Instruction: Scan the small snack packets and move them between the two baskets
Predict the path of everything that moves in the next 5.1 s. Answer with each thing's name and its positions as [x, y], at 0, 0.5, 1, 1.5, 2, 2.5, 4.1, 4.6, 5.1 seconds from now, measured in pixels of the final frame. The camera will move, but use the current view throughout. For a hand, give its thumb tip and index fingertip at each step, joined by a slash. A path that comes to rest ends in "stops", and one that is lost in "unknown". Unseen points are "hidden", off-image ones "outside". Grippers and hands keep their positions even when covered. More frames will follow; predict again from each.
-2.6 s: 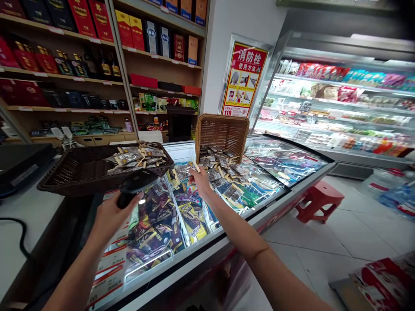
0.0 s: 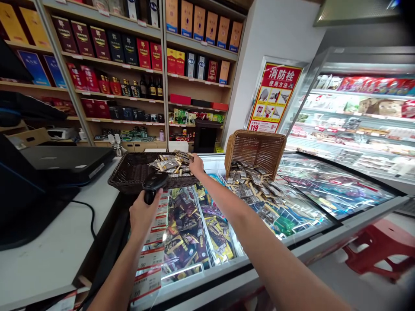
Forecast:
black handheld barcode scanner: [154, 184] [164, 184] [173, 187] [184, 190] [184, 191] [187, 193] [159, 184] [159, 184] [173, 187]
small clear snack packet with gold ends: [187, 157] [214, 185] [221, 185] [218, 184] [215, 184] [217, 183] hidden hidden hidden
small clear snack packet with gold ends: hidden hidden hidden hidden hidden hidden hidden [183, 148] [215, 176]
left hand: [161, 190]/[154, 201] [170, 192]/[162, 200] unknown
right hand: [189, 161]/[190, 157] [215, 173]/[217, 176] [226, 172]/[223, 173] [223, 173]/[224, 173] [222, 176]/[223, 176] [222, 177]/[223, 177] [164, 162]/[178, 156] [182, 152]/[185, 150] [209, 183]/[214, 180]

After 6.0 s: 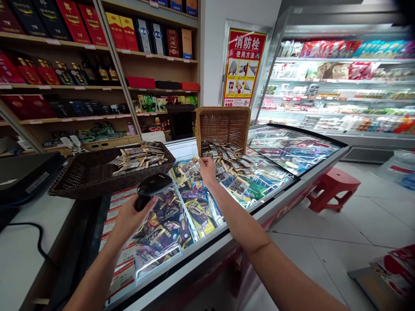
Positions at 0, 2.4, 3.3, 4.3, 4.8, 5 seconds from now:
black handheld barcode scanner: [152, 187] [133, 188] [157, 189] [161, 192] [164, 191] [158, 192]
left hand: [159, 198]/[148, 208] [140, 193]/[136, 203] [163, 201]/[152, 211] [165, 205]/[154, 214] [169, 205]/[155, 215] [164, 201]/[153, 214]
right hand: [199, 158]/[199, 161] [134, 158]/[142, 159] [197, 159]/[199, 165] [199, 158]/[200, 164] [200, 156]/[201, 163] [201, 156]/[202, 160]

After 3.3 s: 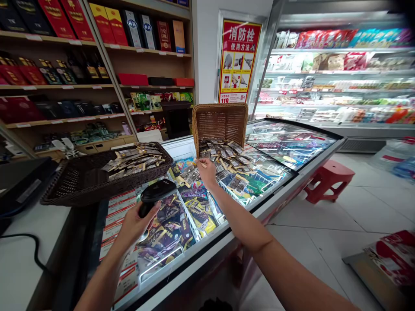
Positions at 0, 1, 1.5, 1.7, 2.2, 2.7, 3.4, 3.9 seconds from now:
black handheld barcode scanner: [156, 193] [160, 195] [163, 194] [158, 196] [136, 191] [128, 192] [134, 191] [145, 190]
small clear snack packet with gold ends: [191, 172] [193, 172] [194, 170] [192, 170] [211, 144] hidden hidden hidden
small clear snack packet with gold ends: hidden hidden hidden hidden hidden hidden [182, 162] [187, 171]
left hand: [163, 205]/[152, 215] [165, 208]/[154, 217] [169, 208]/[156, 219] [164, 204]/[154, 217] [149, 196]/[141, 210] [139, 197]/[134, 210] [145, 197]/[138, 209] [154, 198]/[144, 211]
right hand: [196, 159]/[197, 165] [197, 158]/[198, 164] [198, 156]/[199, 162] [199, 155]/[200, 160] [214, 144]/[216, 139] [155, 158]/[158, 161] [189, 155]/[194, 159] [193, 163]/[199, 166]

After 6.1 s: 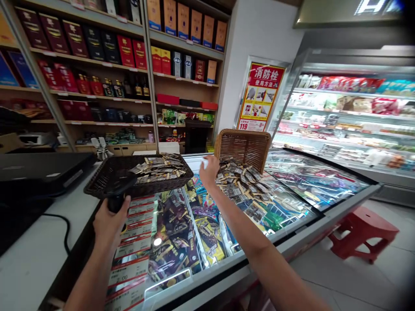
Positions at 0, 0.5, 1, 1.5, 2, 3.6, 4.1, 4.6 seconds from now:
black handheld barcode scanner: hidden [130, 191] [153, 191] [176, 200] [176, 200] hidden hidden [160, 194]
small clear snack packet with gold ends: hidden [157, 172] [203, 184] [209, 188] [207, 187] hidden hidden hidden
small clear snack packet with gold ends: hidden hidden hidden hidden hidden hidden [174, 163] [207, 186]
right hand: [203, 163]/[201, 159] [152, 171]/[159, 173] [208, 172]/[209, 176] [214, 179]/[216, 183] [214, 178]/[217, 183] [172, 170]/[173, 170] [181, 168]/[177, 167] [209, 182]/[214, 178]

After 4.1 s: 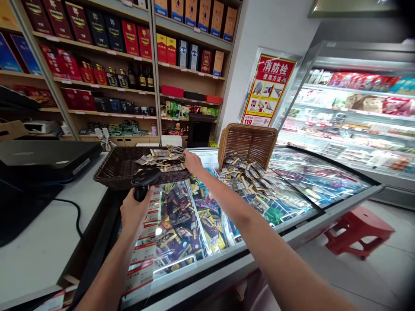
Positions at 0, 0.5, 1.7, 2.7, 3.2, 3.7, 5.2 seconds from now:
black handheld barcode scanner: hidden [167, 184] [182, 190] [138, 182] [156, 184] [173, 185] [182, 190]
small clear snack packet with gold ends: [180, 155] [211, 179] [213, 177] hidden hidden hidden hidden
small clear snack packet with gold ends: hidden hidden hidden hidden [176, 160] hidden [218, 177]
right hand: [186, 161]/[182, 159] [214, 176]/[218, 172] [216, 174]/[222, 174] [197, 158]/[196, 155] [179, 157]/[181, 160] unknown

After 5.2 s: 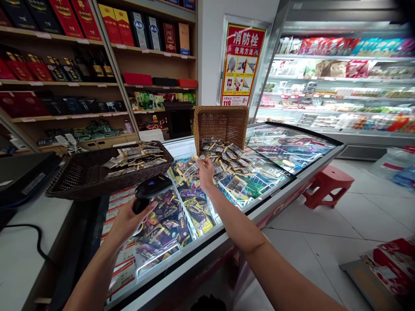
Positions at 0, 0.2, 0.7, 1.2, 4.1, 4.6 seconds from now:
black handheld barcode scanner: [150, 189] [152, 190] [149, 190] [134, 190] [152, 190] [143, 187]
small clear snack packet with gold ends: [193, 168] [193, 167] [222, 151] hidden hidden hidden
left hand: [162, 204]/[148, 209] [162, 203]/[147, 211] [158, 201]/[145, 211] [142, 197]/[135, 207] [163, 203]/[150, 210] [153, 196]/[142, 208]
right hand: [199, 158]/[200, 163] [199, 158]/[200, 163] [221, 147]/[222, 149] [185, 148]/[184, 144] [193, 161]/[197, 165] [200, 159]/[204, 162]

